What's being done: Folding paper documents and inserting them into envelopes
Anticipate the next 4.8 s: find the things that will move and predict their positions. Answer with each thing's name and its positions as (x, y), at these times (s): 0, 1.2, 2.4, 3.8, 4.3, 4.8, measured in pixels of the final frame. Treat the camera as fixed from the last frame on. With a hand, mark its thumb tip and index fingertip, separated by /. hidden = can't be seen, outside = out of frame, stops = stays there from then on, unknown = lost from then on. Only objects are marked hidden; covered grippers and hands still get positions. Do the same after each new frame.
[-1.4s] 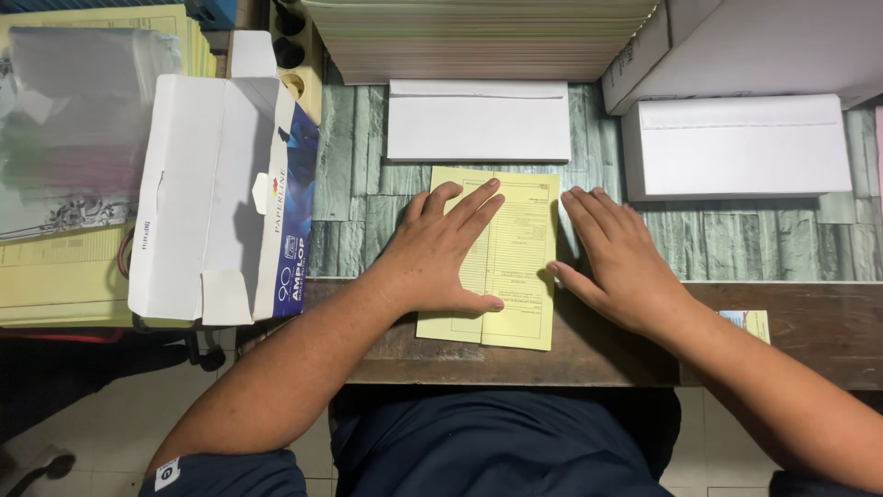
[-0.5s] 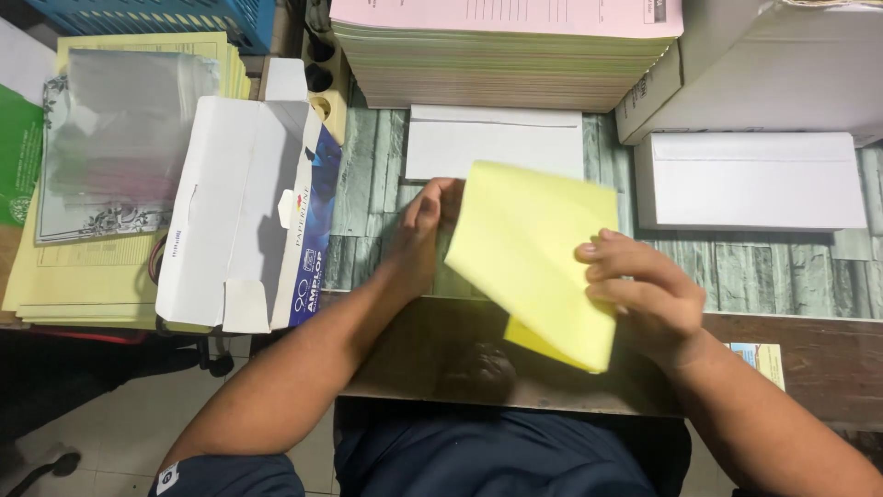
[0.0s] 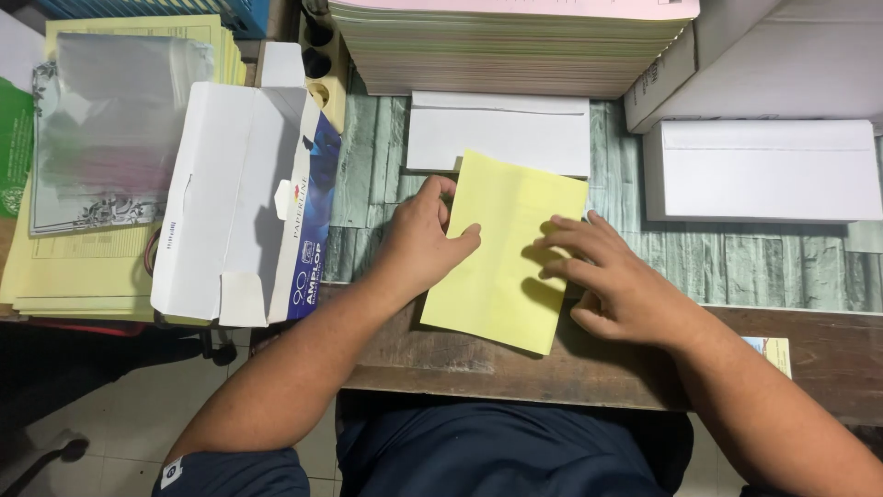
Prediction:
yellow printed form: (505, 253) (526, 268) (529, 274) stops
left hand: (473, 230)/(454, 202) (517, 288)/(524, 260) (522, 324)/(541, 268) (522, 328)/(533, 227) (514, 243)/(524, 205) (504, 342)/(508, 217)
right hand: (569, 306)/(538, 277) (550, 278)/(549, 256) (564, 289)/(579, 241) (542, 306)/(546, 247) stops

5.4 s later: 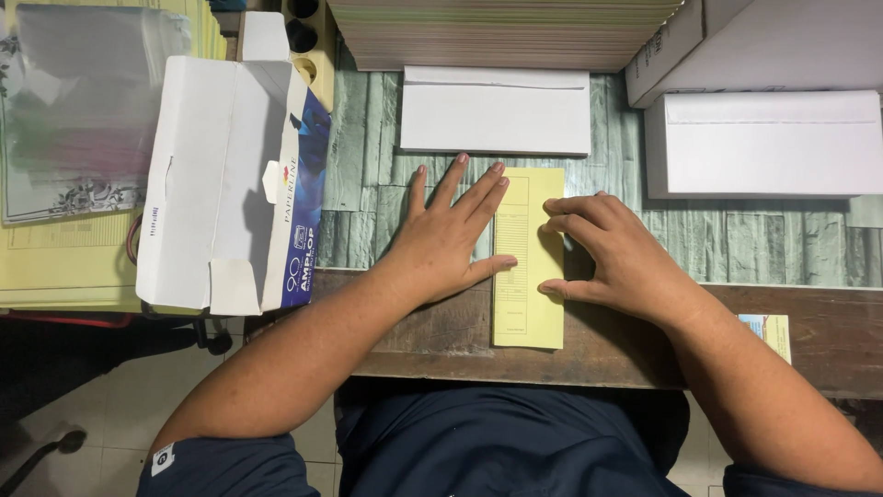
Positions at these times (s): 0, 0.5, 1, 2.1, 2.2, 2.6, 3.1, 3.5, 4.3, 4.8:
yellow printed form: (528, 258) (531, 258) (535, 249) (530, 256) (530, 257) (546, 299) stops
white envelope: (774, 144) (774, 144) (774, 144) (780, 149) (770, 171) (522, 229) (499, 163) (535, 133) (558, 172) (555, 163)
left hand: (514, 264)/(504, 181) (507, 357)/(520, 222) (537, 311)/(546, 273) (538, 328)/(548, 280) (543, 327)/(555, 267) (534, 314)/(545, 252) (495, 191)/(491, 168) (502, 178)/(500, 139) (561, 248)/(459, 94) (539, 221)/(462, 84)
right hand: (543, 290)/(545, 230) (542, 290)/(545, 229) (550, 283)/(549, 238) (772, 179)/(785, 193) (798, 196)/(796, 213) (525, 281)/(530, 267) (553, 203)/(565, 116) (581, 176)/(581, 130) (546, 234)/(528, 227) (551, 218)/(547, 202)

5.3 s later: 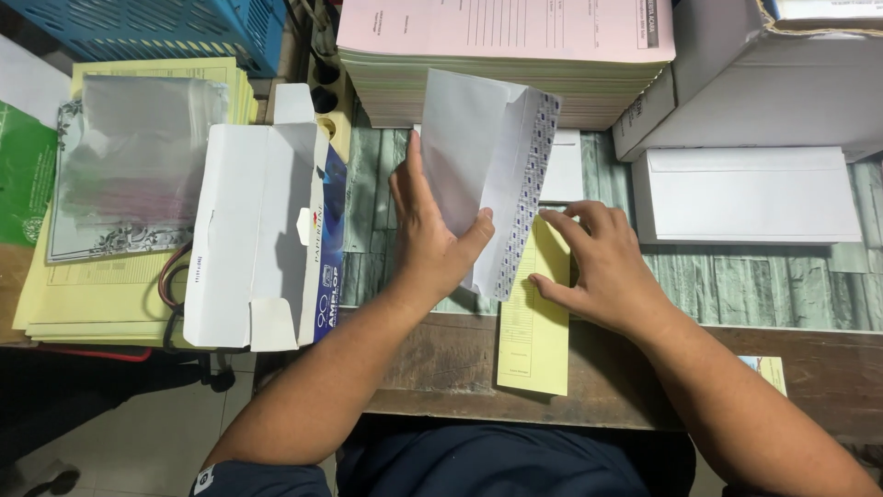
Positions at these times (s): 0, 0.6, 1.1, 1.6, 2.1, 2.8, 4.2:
yellow printed form: (534, 306) (551, 333) (536, 265) (549, 285) (572, 291) (581, 217) (567, 221)
white envelope: (483, 179) (487, 182) (445, 158) (473, 169) (478, 172) (501, 173) (502, 176)
left hand: (487, 220)/(415, 136) (488, 214)/(418, 138) (463, 189)/(377, 136) (481, 206)/(403, 136) (480, 210)/(406, 135) (501, 225)/(425, 147) (510, 232)/(432, 151)
right hand: (537, 275)/(545, 214) (581, 324)/(560, 287) (584, 285)/(594, 277) (565, 334)/(562, 258) (583, 334)/(580, 256) (581, 250)/(586, 219) (550, 272)/(570, 219)

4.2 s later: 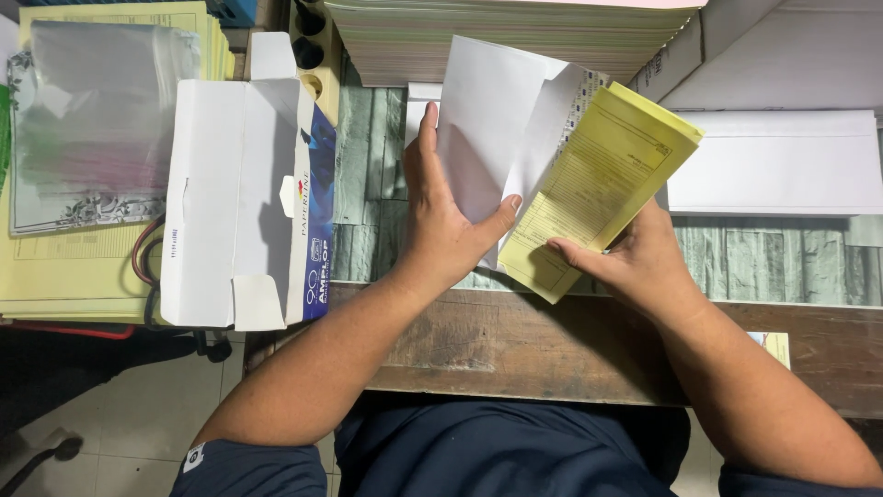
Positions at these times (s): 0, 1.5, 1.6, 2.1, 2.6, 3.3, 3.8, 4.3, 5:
yellow printed form: (602, 189) (631, 213) (628, 208) (623, 209) (605, 211) (588, 194) hidden hidden hidden
white envelope: (508, 138) (539, 152) (537, 149) (551, 159) (552, 188) (537, 180) (561, 198) (551, 198) (517, 176)
left hand: (514, 200)/(429, 109) (534, 225)/(448, 122) (537, 226)/(451, 123) (560, 256)/(470, 140) (513, 193)/(508, 155) (504, 185)/(513, 170) (536, 214)/(533, 189) (541, 210)/(529, 203) (505, 193)/(505, 182)
right hand: (556, 244)/(579, 187) (616, 225)/(633, 198) (612, 218)/(622, 194) (600, 214)/(607, 216) (598, 222)/(589, 181) (593, 203)/(590, 184) (569, 216)/(566, 197) (579, 212)/(576, 200) (578, 203)/(588, 157)

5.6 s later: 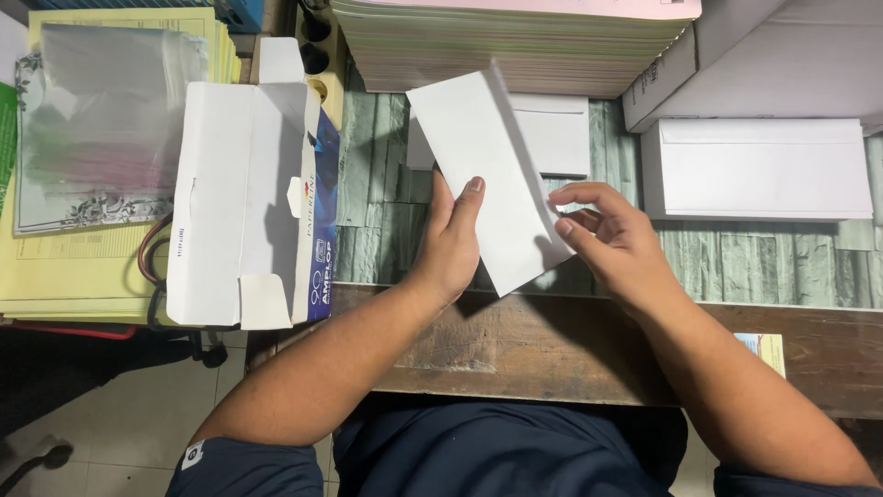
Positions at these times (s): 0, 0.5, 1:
white envelope: (491, 179) (480, 157) (492, 131)
left hand: (487, 175)/(463, 149) (537, 216)/(521, 221) (525, 230)/(530, 225)
right hand: (558, 223)/(556, 198) (522, 267)/(518, 177) (554, 180)/(525, 146)

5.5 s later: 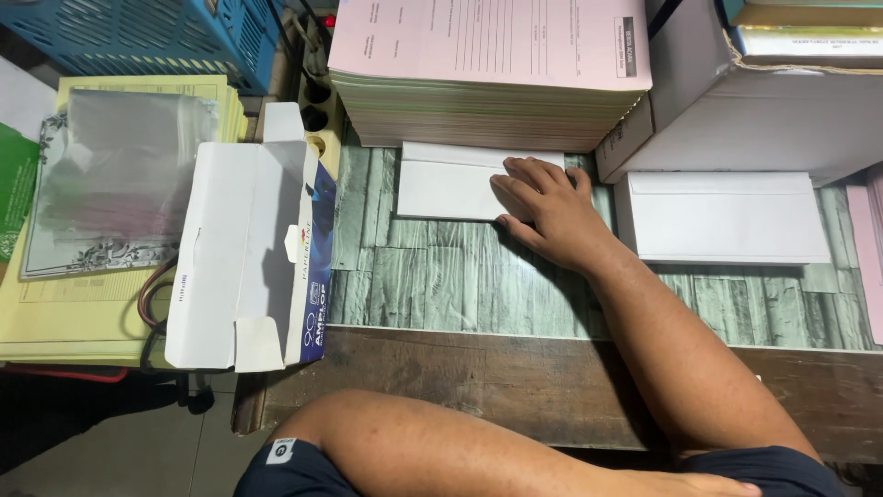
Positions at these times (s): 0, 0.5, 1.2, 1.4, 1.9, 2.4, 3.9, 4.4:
pink printed form: (490, 34) (490, 34) (490, 34) (490, 34) (490, 34) (490, 34) (476, 56) (452, 168)
left hand: outside/(744, 496) (496, 227)/(462, 195) (433, 227)/(404, 146) (436, 228)/(407, 146) (438, 224)/(404, 145) (440, 229)/(415, 166) (561, 345)/(541, 265) unknown
right hand: (502, 220)/(496, 181) (508, 217)/(508, 171) (545, 230)/(546, 162) (547, 231)/(546, 166) (547, 230)/(552, 164) (543, 228)/(546, 175) (597, 96)/(598, 103) (616, 260)/(626, 259)

